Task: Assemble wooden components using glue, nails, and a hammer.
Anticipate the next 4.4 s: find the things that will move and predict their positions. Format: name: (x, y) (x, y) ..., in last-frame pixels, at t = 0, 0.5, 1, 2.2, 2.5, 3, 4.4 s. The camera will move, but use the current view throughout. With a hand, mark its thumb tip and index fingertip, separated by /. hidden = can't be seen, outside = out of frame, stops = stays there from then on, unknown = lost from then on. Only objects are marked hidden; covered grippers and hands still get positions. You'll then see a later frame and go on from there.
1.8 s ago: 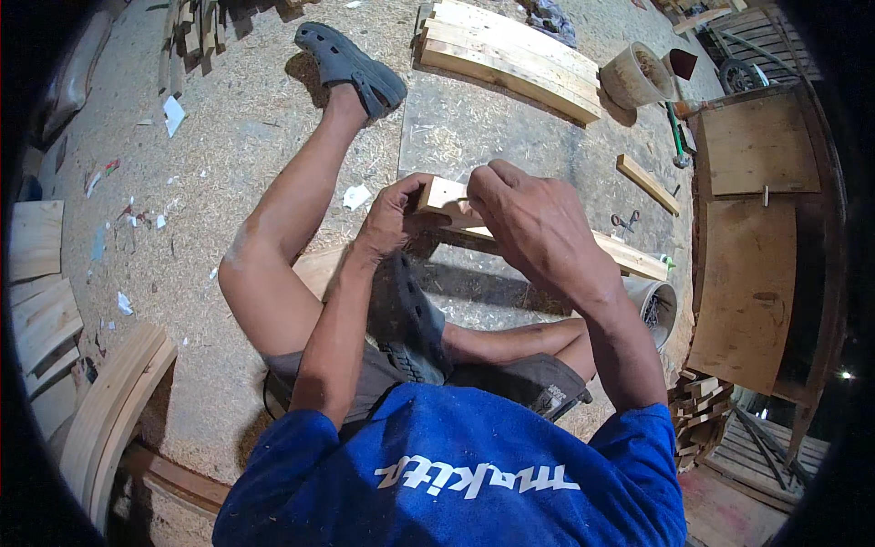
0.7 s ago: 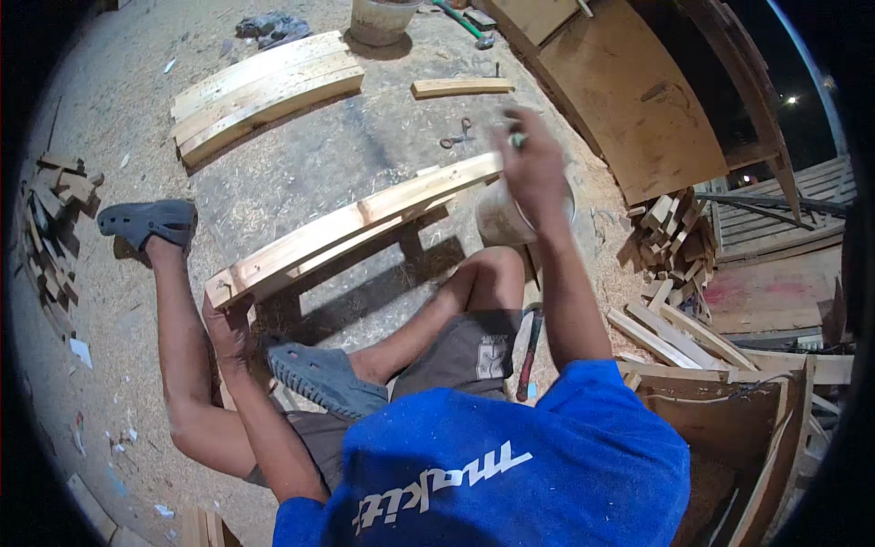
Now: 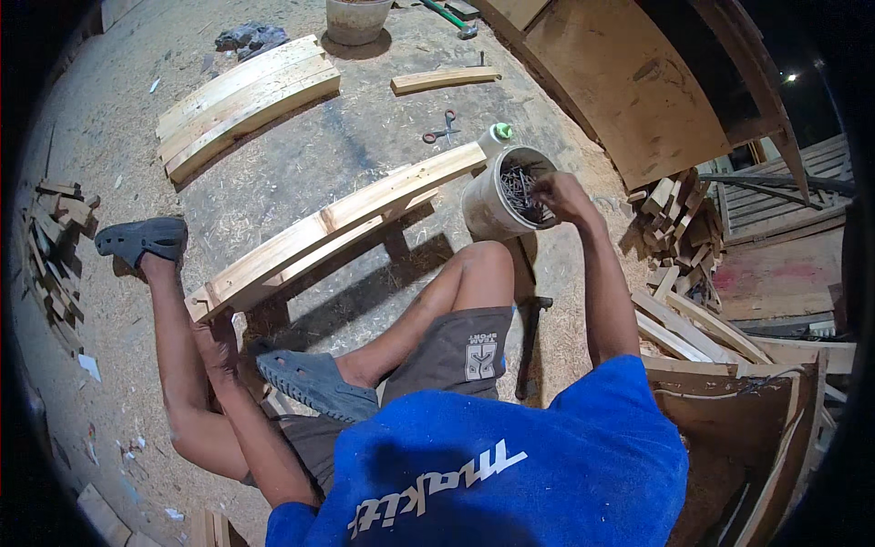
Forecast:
curved wooden frame: (335, 230) (323, 239) (313, 245) (304, 237) (307, 228) (306, 234) (293, 234)
claw hammer with red and black handle: (529, 345) (529, 345) (529, 345) hidden hidden (576, 307) (210, 323)
steel nail: hidden (414, 192) (227, 284) stops
left hand: (221, 304)/(217, 292) (235, 299)/(226, 280) (253, 298)/(236, 274) (248, 289)/(231, 267) (250, 285)/(228, 259) (244, 286)/(224, 264) (245, 290)/(222, 261)
right hand: (537, 200)/(536, 197) (442, 183)/(439, 180) (272, 264)/(253, 257) (448, 222)/(450, 191) (536, 336)/(553, 327) (559, 317)/(579, 300) (309, 322)/(262, 270)

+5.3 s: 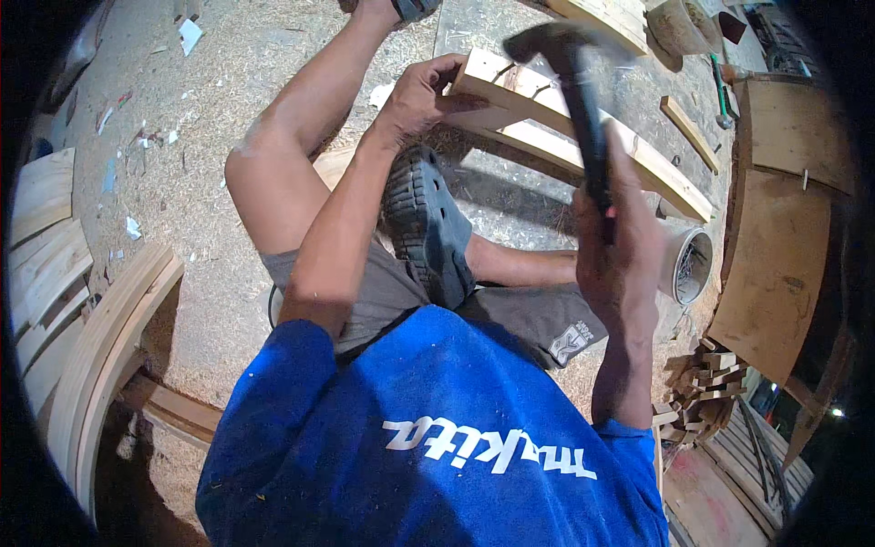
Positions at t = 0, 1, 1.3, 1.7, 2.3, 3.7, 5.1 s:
curved wooden frame: (574, 123) (584, 128) (588, 130) (592, 135) (591, 135) (600, 141) (610, 149)
claw hammer with red and black handle: (585, 116) (618, 120) (803, 353) (819, 339) (690, 185) (529, 197) (588, 140)
left hand: (481, 109)/(484, 71) (483, 111)/(483, 76) (480, 111)/(480, 79) (477, 111)/(484, 80) (479, 112)/(484, 77) (492, 95)/(489, 69) (490, 85)/(486, 65)
right hand: (587, 200)/(614, 127) (587, 239)/(598, 182) (792, 364)/(780, 311) (750, 312)/(763, 267) (610, 208)/(635, 153) (555, 220)/(554, 195) (604, 222)/(618, 167)

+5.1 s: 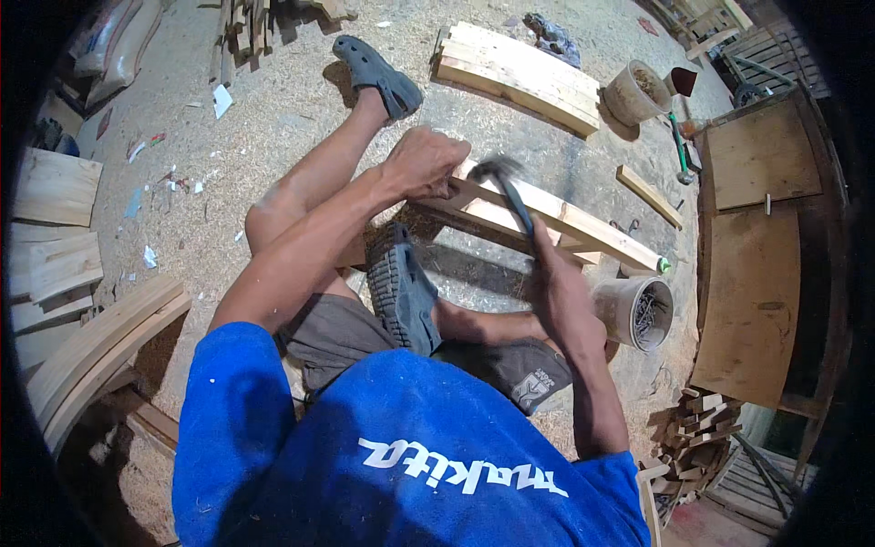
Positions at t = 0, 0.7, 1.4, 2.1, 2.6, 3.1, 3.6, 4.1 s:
curved wooden frame: (547, 216) (542, 211) (521, 234) (528, 169) (544, 167) (549, 181) (552, 178) (560, 179)
claw hammer with red and black handle: (517, 208) (536, 282) (492, 309) stops
left hand: (450, 174)/(445, 158) (451, 173)/(449, 156) (426, 234)/(461, 198) (461, 165)/(498, 109) (458, 162)/(476, 142) (476, 188)/(499, 147) (472, 173)/(489, 139) (461, 174)/(491, 138)
right hand: (537, 273)/(543, 226) (531, 322)/(541, 290) (549, 220)/(538, 222) (555, 184)/(549, 159) (624, 202)/(636, 173) (656, 299)/(667, 282) (642, 321)/(645, 316) (644, 329)/(650, 320)

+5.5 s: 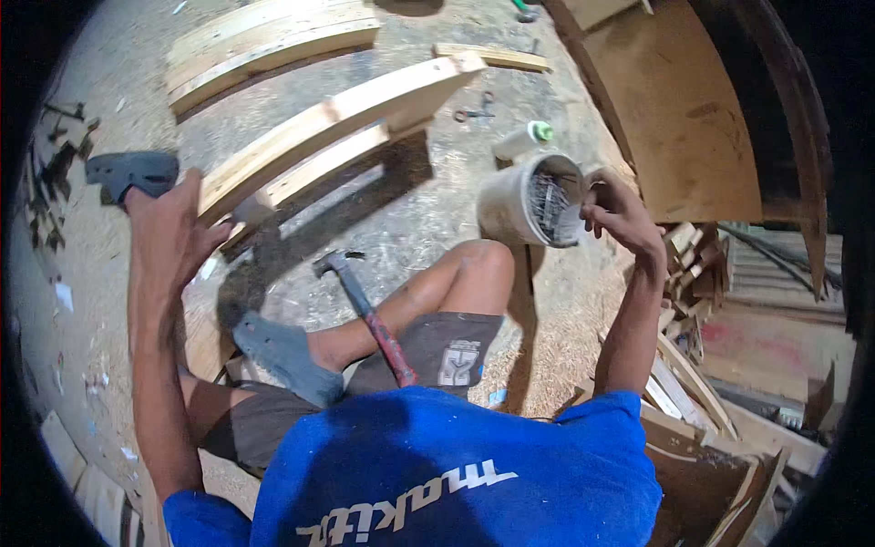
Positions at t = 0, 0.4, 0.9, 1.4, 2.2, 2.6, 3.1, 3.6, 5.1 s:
curved wooden frame: (335, 126) (289, 155) (294, 158) (302, 155) (304, 156) (308, 155) (311, 154) (311, 150) (331, 182)
claw hammer with red and black handle: (364, 312) (364, 312) (364, 312) (364, 312) (360, 304) (365, 266) (325, 208) (287, 168) (400, 254)
steel nail: hidden (274, 168) (217, 202) (216, 197) (223, 197) stops
left hand: (219, 228)/(199, 188) (235, 219)/(205, 195) (235, 222)/(212, 199) (236, 219)/(211, 197) (234, 219)/(208, 184) (235, 222)/(200, 196) (236, 217)/(206, 193) (234, 215)/(209, 192) (250, 247)/(245, 213)
right hand: (580, 222)/(573, 192) (299, 161)/(294, 127) (234, 184)/(215, 163) (229, 183)/(220, 168) (359, 314)/(370, 284) (377, 288)/(379, 256) (368, 244)/(374, 164) (362, 222)/(378, 102) (415, 286)/(421, 242)

